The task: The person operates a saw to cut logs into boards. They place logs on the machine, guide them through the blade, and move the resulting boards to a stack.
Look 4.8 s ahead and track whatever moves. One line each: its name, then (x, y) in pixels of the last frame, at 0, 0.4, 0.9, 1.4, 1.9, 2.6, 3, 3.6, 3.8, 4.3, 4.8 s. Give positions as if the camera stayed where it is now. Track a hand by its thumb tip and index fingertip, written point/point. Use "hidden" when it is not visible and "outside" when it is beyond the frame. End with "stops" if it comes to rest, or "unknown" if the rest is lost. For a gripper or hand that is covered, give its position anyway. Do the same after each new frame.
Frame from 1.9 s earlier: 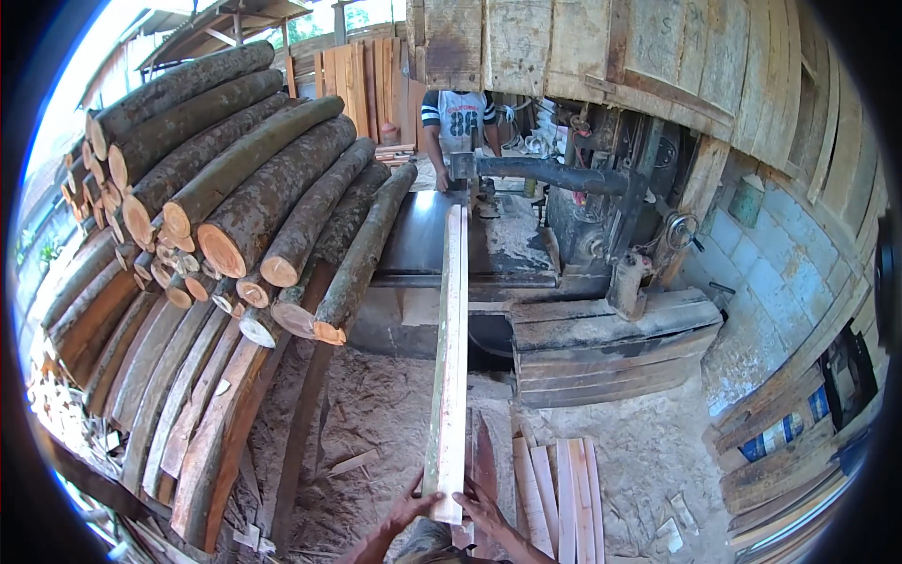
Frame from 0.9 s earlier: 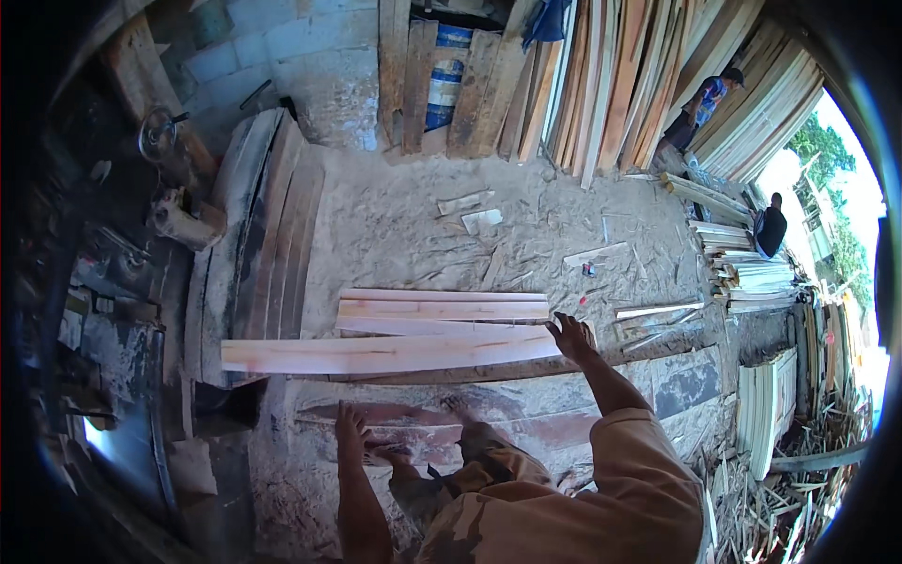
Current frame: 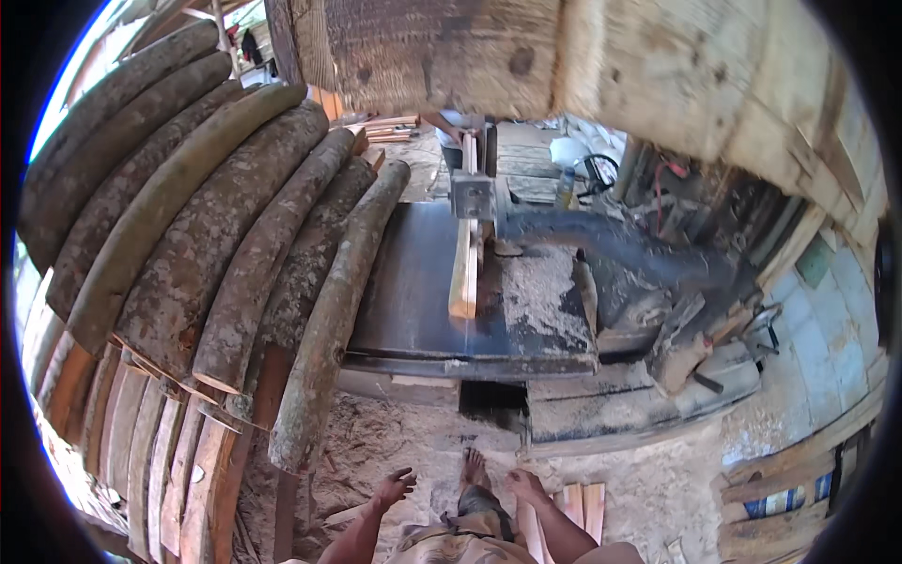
narrow bark-edged timber: (465, 247) (464, 309) (456, 356) (452, 434) (451, 506) (469, 258) (469, 258) (469, 258) (469, 258) (463, 318) (463, 406)
pale pink knotty board: hidden hidden hidden hidden (485, 506) outside (551, 525) stops
left hand: (410, 477)/(406, 472) (456, 363)/(442, 356) (454, 479)/(435, 452) outside/(430, 543) outside outside/(533, 548) outside (426, 506)/(421, 499) (433, 432)/(428, 425) (461, 423)/(451, 403) (459, 526)/(447, 495)
right hand: (505, 480)/(509, 479) (481, 353)/(493, 345) (463, 471)/(472, 453) outside/(469, 545) outside outside outside outside (478, 370)/(486, 376) (467, 432)/(474, 420) (462, 537)/(468, 512)

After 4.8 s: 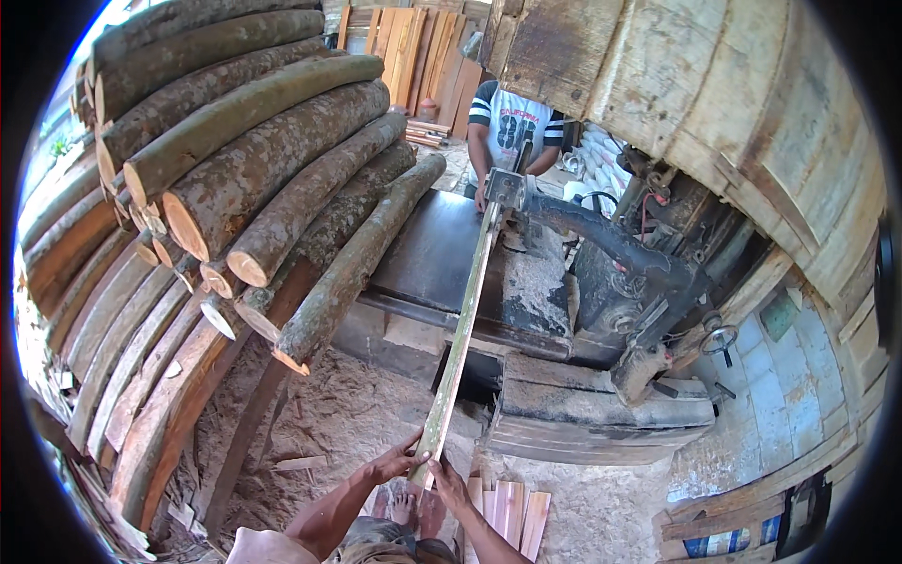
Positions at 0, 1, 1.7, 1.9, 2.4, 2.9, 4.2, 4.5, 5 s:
narrow bark-edged timber: (462, 338) (414, 515) hidden hidden hidden hidden hidden hidden hidden
pale pink sawn board: hidden (509, 537) (461, 520) stops
left hand: (430, 456)/(422, 431) outside outside outside (361, 540)/(363, 536) (328, 478)/(325, 472) (337, 537)/(332, 534) (349, 539)/(345, 535) (347, 561)/(344, 555)
right hand: (433, 463)/(439, 448) outside unknown

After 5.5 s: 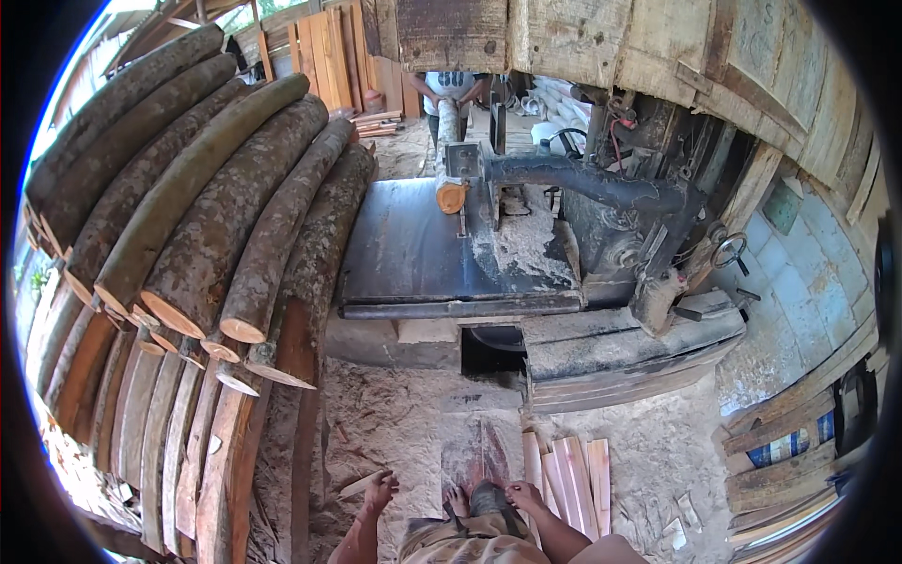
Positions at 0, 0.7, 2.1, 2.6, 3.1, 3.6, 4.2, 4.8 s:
lichen-covered log: (450, 148) (450, 148) (443, 248) (447, 327) (453, 437) (452, 445) (436, 220) hidden
knobbly bark slab: hidden hidden hidden hidden hidden (540, 427) (516, 416) outside
left hand: (393, 479)/(392, 474) (411, 417)/(408, 421) (443, 389)/(446, 383) (440, 454)/(447, 448) (441, 547)/(449, 537) (418, 547)/(461, 533) (354, 304)/(341, 311) (573, 558)/(577, 556)
right hand: (508, 489)/(506, 487) (508, 417)/(508, 420) (473, 363)/(452, 378) (475, 427)/(451, 437) (477, 517)/(460, 517) (566, 563)/outside outside unknown

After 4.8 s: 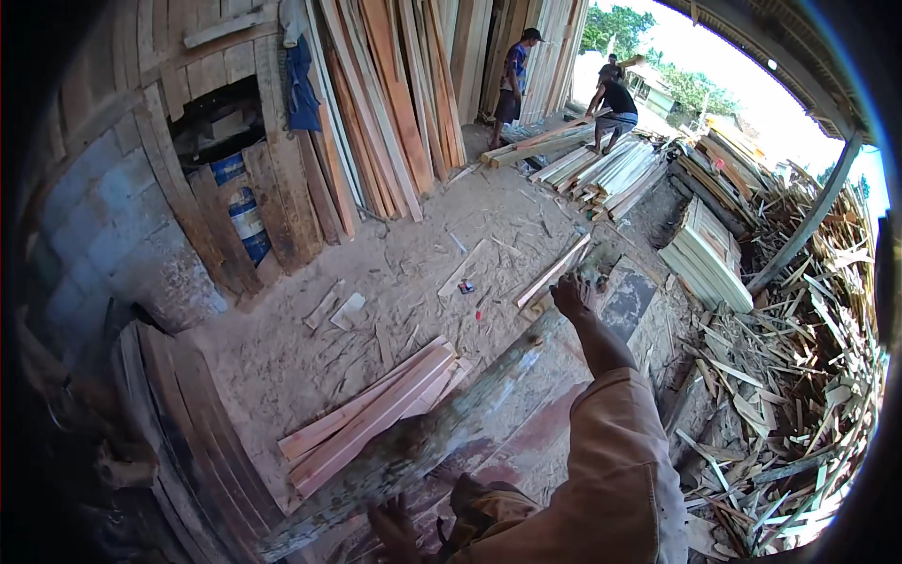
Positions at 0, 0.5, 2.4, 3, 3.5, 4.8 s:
knobbly bark slab: (451, 416) (513, 277) stops
mottled bark slab: hidden hidden hidden hidden outside (463, 426)
left hand: (374, 505)/(373, 490) outside outside outside outside (407, 497)/(409, 483)
right hand: (543, 294)/(554, 292) (396, 511)/(400, 504) outside outside (449, 552)/(409, 550) (567, 294)/(565, 285)

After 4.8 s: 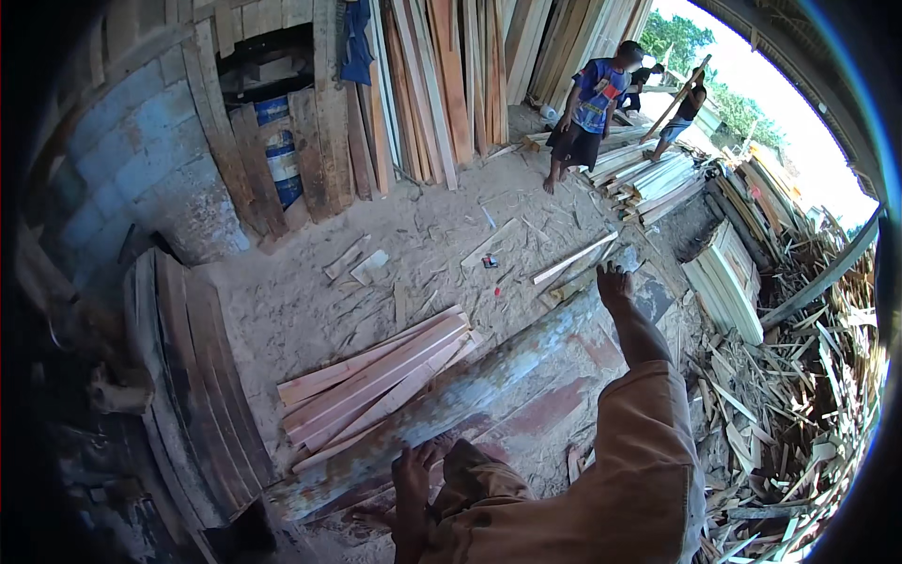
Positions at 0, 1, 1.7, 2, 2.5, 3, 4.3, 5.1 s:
mottled bark slab: (472, 395) hidden hidden hidden hidden hidden hidden (597, 287)
thin reddish bark slab: hidden hidden hidden hidden hidden hidden outside (544, 375)
left hand: (402, 456)/(407, 444) outside outside outside outside outside outside (504, 458)/(511, 452)
right hand: (596, 287)/(594, 278) (364, 471)/(358, 466) outside/(171, 559) outside outside/(267, 561) outside/(337, 547) outside (601, 334)/(596, 320)

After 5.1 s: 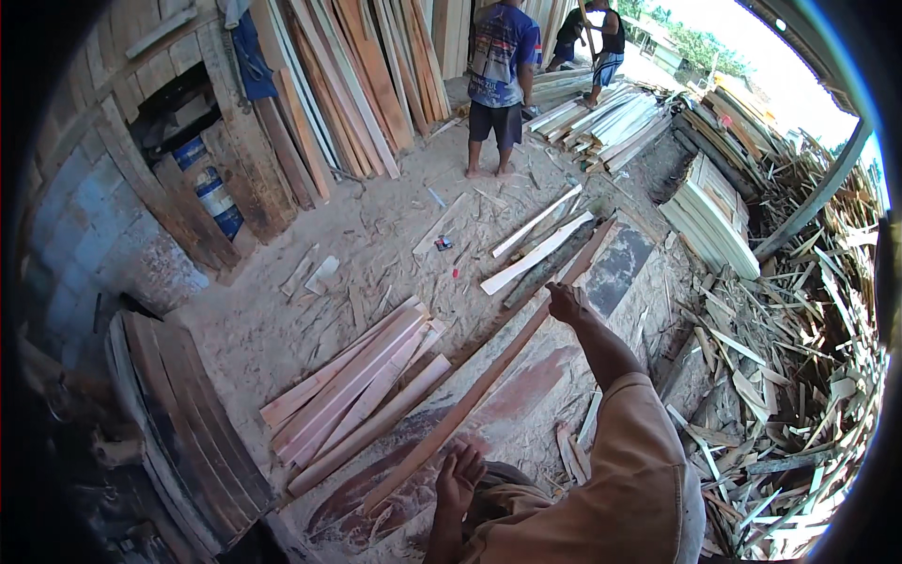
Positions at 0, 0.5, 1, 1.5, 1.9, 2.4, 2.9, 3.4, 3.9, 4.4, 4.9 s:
thin reddish bark slab: (500, 360) (527, 246) hidden hidden hidden hidden hidden hidden hidden hidden hidden
pale board with orange stain: hidden hidden hidden hidden hidden outside outside outside outside outside (315, 494)
left hand: (448, 463)/(460, 455) (371, 534)/(369, 532) outside/(462, 562) outside outside outside outside outside outside outside (302, 531)/(306, 533)
right hand: (551, 307)/(545, 291) (395, 496)/(388, 493) (359, 428)/(353, 429) (301, 517)/(303, 513) outside outside outside outside outside/(354, 558) (375, 487)/(372, 477) (438, 357)/(445, 348)

